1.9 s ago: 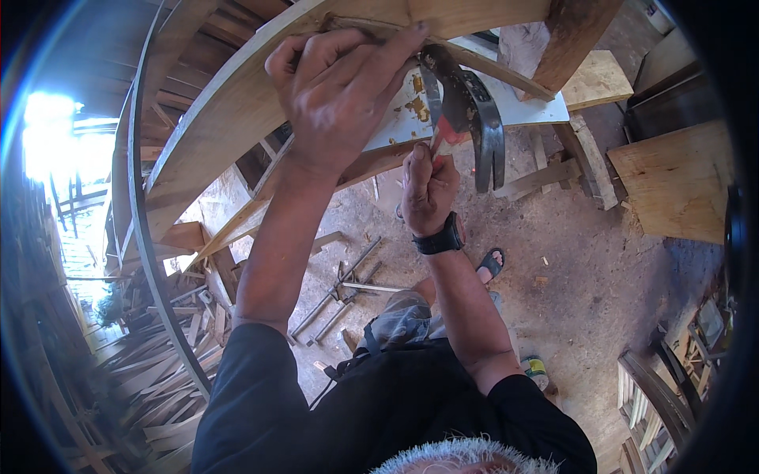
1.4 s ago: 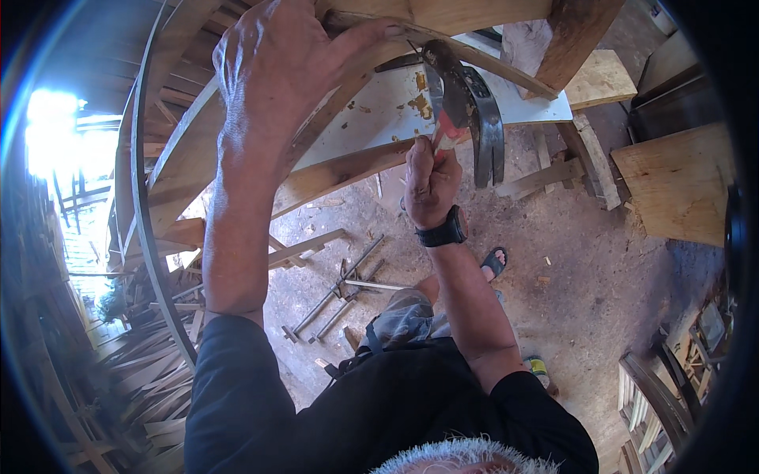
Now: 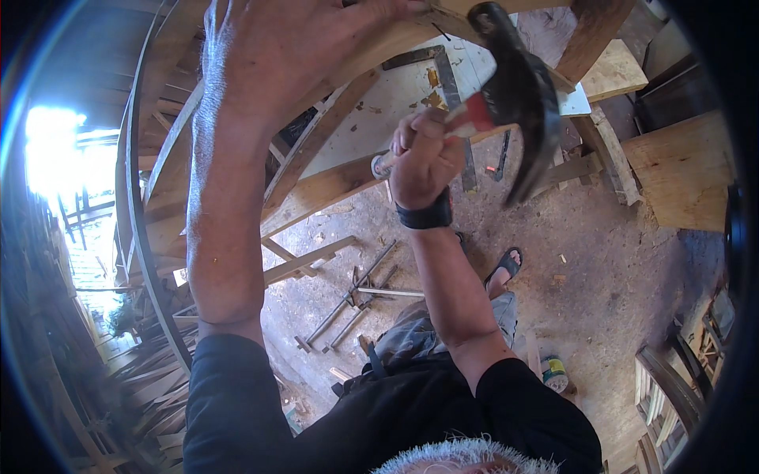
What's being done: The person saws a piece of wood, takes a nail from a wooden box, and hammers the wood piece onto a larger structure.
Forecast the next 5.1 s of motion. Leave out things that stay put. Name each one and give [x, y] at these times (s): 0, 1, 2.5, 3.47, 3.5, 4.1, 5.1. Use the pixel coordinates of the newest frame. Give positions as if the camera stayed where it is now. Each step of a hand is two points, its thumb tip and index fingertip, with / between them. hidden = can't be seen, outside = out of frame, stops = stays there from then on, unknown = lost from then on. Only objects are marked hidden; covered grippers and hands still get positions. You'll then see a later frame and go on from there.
claw hammer with red and black handle: [465, 118] [468, 184] [499, 103] [531, 115] stops
left hand: [438, 3]/outside [426, 2]/outside outside [410, 7]/outside [410, 9]/outside [381, 65]/[331, 26] [392, 71]/[351, 5]
right hand: [414, 122]/[409, 136] [431, 153]/[424, 176] [503, 133]/[510, 109] [597, 21]/[573, 8] [597, 21]/[574, 9] [613, 52]/[591, 37] [468, 169]/[481, 157]

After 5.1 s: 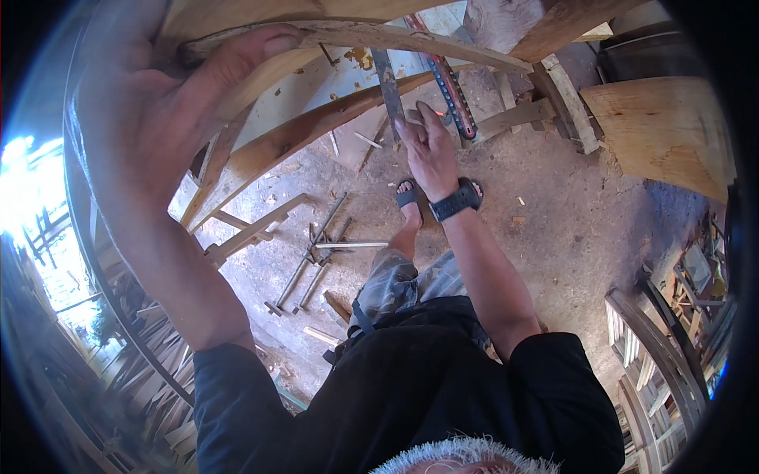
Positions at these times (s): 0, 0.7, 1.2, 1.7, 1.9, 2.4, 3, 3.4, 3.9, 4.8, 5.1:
claw hammer with red and black handle: [440, 71] [440, 71] [448, 70] [459, 68] [458, 47] [459, 64] [417, 70] [387, 75] [401, 75] stops
metal try square: [383, 65] [383, 65] [383, 65] [420, 74] [422, 38] [386, 69] [378, 154] [413, 143] [460, 39] [509, 14] [522, 12]
left hand: [264, 43]/outside [268, 189]/[221, 166] [323, 25]/[321, 5] [325, 24]/[319, 10] [327, 27]/[318, 16] [305, 67]/[304, 67] [307, 143]/[309, 139] [335, 134]/[340, 127] [365, 48]/[364, 37] [380, 36]/[383, 8] [375, 24]/[389, 15]
right hand: [400, 120]/[416, 106] [490, 173]/[492, 157] [464, 118]/[462, 99] [483, 106]/[473, 94] [488, 104]/[479, 92] [482, 118]/[487, 112] [422, 126]/[422, 102] [409, 127]/[399, 117] [476, 127]/[469, 112] [460, 76]/[478, 69] [462, 72]/[482, 69]

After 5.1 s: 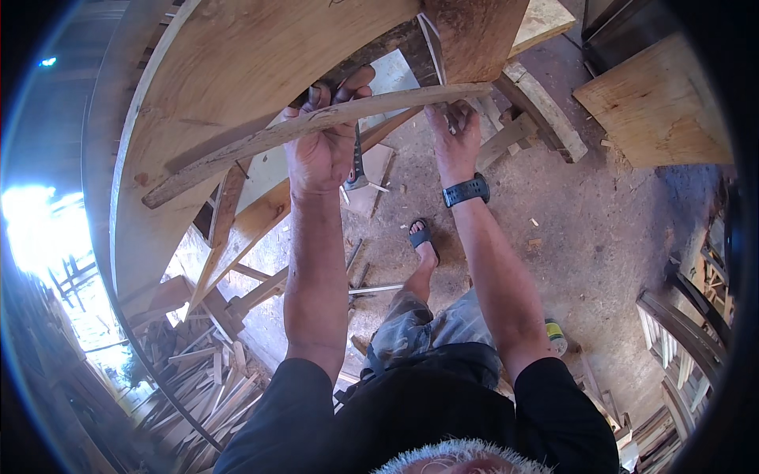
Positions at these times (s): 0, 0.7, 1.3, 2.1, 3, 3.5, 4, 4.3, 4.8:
metal try square: [410, 43] [416, 46] [419, 41] [418, 48] [427, 46] [423, 40] [435, 45] [427, 38] [402, 40]
left hand: [310, 94]/[322, 80] [271, 108]/[314, 91] [301, 96]/[311, 88] [292, 98]/[314, 87] [293, 95]/[309, 72] [292, 99]/[308, 74] [288, 97]/[318, 79] [296, 100]/[310, 80] [295, 103]/[318, 79]
right hand: [428, 109]/[452, 100] [435, 119]/[455, 100] [451, 176]/[458, 163] [464, 204]/[467, 196] [474, 228]/[474, 225] [473, 230]/[473, 227] [474, 229]/[473, 226] [495, 197]/[496, 190] [550, 58]/[527, 34]

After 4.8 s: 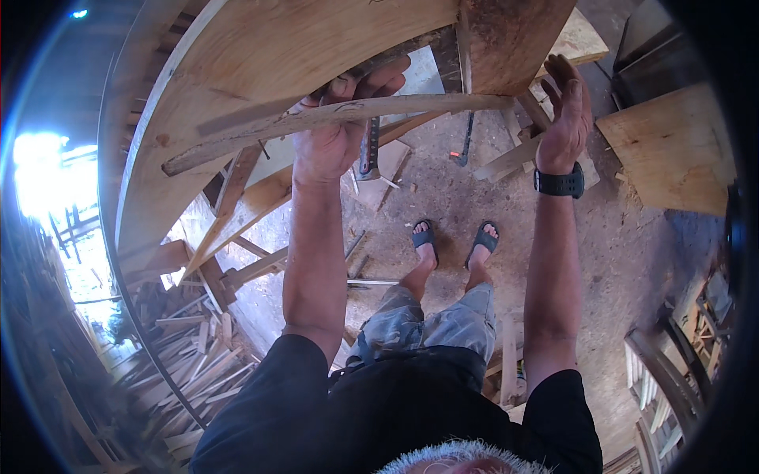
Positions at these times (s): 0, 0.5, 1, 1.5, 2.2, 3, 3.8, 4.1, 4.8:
metal try square: [441, 45] [445, 47] [441, 45] [434, 46] [447, 72] [450, 76] [451, 62] [450, 64] [443, 42]
left hand: [328, 87]/[353, 67] [329, 84]/[340, 82] [370, 69]/[371, 30] [370, 65]/[367, 23] [367, 57]/[370, 30] [367, 50]/[375, 31] [373, 56]/[380, 28] [372, 56]/[379, 31] [356, 57]/[371, 50]
right hand: [579, 84]/[560, 57] [573, 38]/[529, 19] [561, 43]/[520, 25] [558, 44]/[522, 24] [558, 47]/[534, 19] [551, 43]/[530, 13] [547, 40]/[525, 13] [547, 42]/[527, 15] [543, 43]/[523, 22]

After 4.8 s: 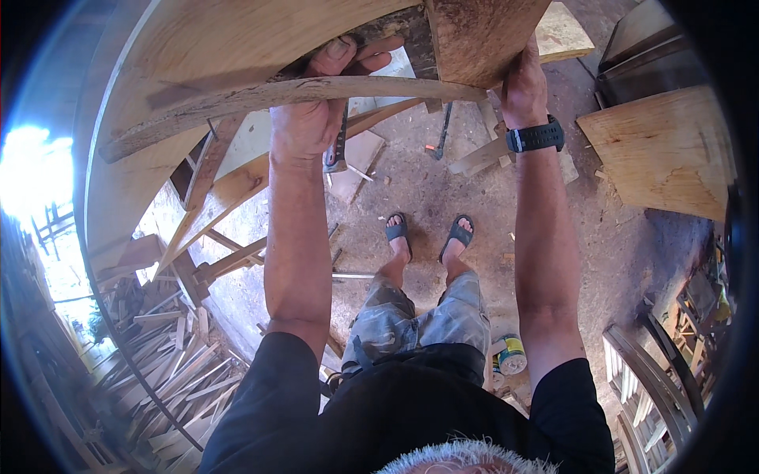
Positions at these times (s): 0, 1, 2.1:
metal try square: [414, 28] [419, 46] [423, 64]
left hand: [320, 44]/[338, 37] [337, 39]/[345, 9] [331, 39]/[349, 22]

